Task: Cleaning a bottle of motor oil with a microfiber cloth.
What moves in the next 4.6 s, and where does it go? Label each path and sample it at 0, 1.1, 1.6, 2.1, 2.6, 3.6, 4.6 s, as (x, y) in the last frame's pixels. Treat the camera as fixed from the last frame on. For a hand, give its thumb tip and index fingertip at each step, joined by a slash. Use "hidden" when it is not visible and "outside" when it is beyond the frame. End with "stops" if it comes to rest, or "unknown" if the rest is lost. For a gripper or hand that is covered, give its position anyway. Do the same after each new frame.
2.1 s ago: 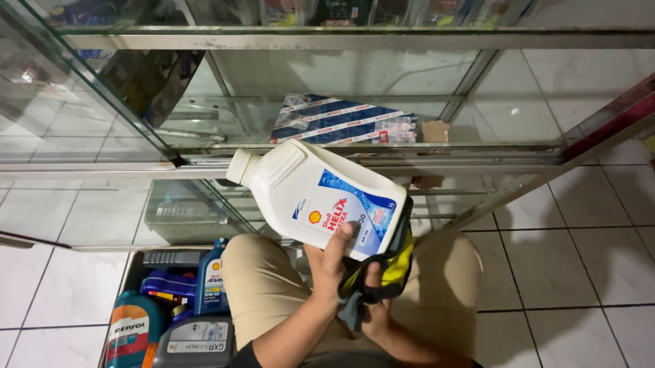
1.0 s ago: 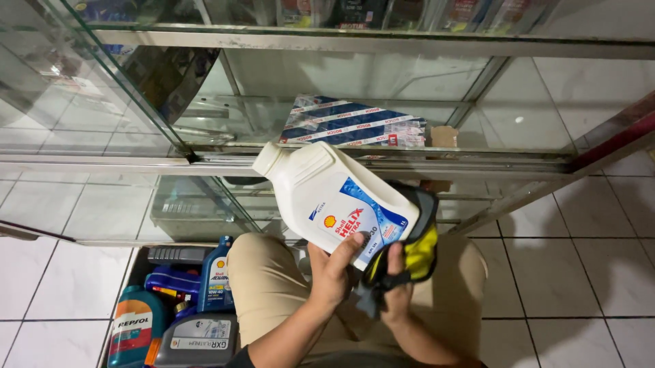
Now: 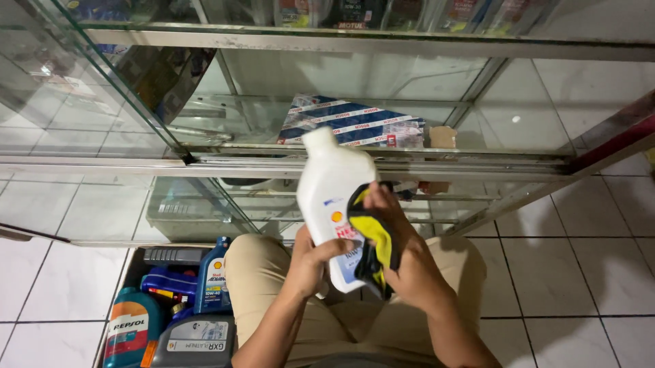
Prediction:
white Shell Helix oil bottle: (336, 204) (341, 206) (352, 213) (346, 197) (348, 204) (372, 191) (373, 230)
yellow and gray microfiber cloth: (372, 240) (366, 226) (400, 202) (409, 254) (382, 281) (433, 248) (436, 207)
left hand: (344, 249)/(354, 228) (340, 230)/(349, 219) (350, 239)/(357, 218) (322, 210)/(339, 206) (342, 234)/(349, 218) (379, 245)/(323, 194) (345, 283)/(364, 249)
right hand: (375, 245)/(363, 205) (359, 243)/(364, 200) (390, 214)/(388, 202) (391, 269)/(392, 251) (373, 280)/(359, 270) (410, 257)/(400, 248) (416, 206)/(432, 176)

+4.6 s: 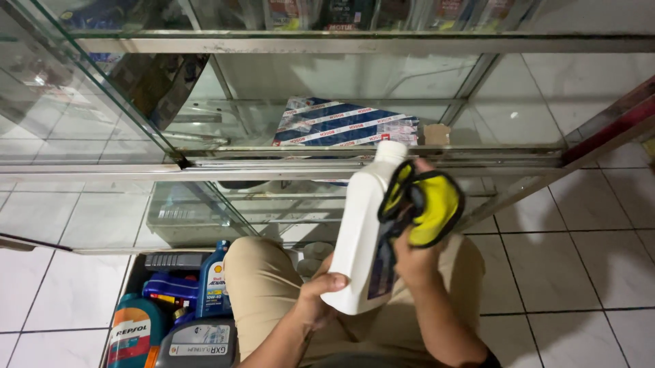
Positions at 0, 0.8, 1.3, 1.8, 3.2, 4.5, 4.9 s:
white Shell Helix oil bottle: (366, 230) (356, 191) (354, 228) (361, 222) (366, 222) (342, 171) (337, 200)
yellow and gray microfiber cloth: (425, 204) (346, 230) (392, 191) (421, 207) (412, 194) (414, 214) (437, 232)
left hand: (339, 283)/(360, 250) (315, 255)/(336, 251) (322, 257)/(348, 249) (320, 267)/(350, 244) (364, 279)/(347, 210) (354, 219)/(330, 196) (349, 254)/(322, 214)
right hand: (405, 204)/(419, 174) (346, 266)/(331, 247) (390, 214)/(383, 204) (406, 217)/(401, 208) (405, 192)/(395, 160) (408, 210)/(411, 208) (464, 247)/(454, 210)

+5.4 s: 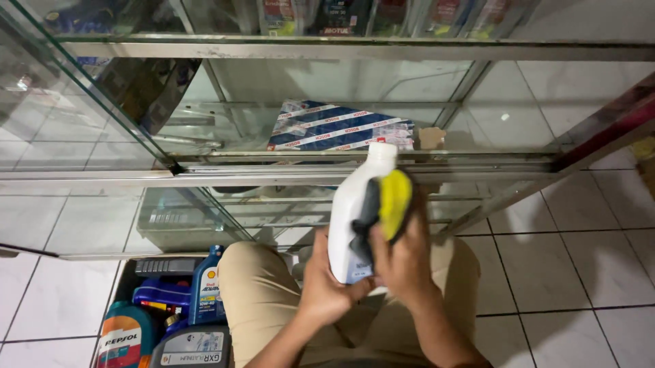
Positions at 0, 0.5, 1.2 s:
white Shell Helix oil bottle: (356, 217) (359, 218) (340, 192)
yellow and gray microfiber cloth: (387, 213) (389, 190) (365, 226)
left hand: (379, 280)/(345, 229) (370, 276)/(337, 225) (345, 252)/(317, 205)
right hand: (373, 230)/(385, 201) (380, 201)/(391, 168) (346, 257)/(369, 206)

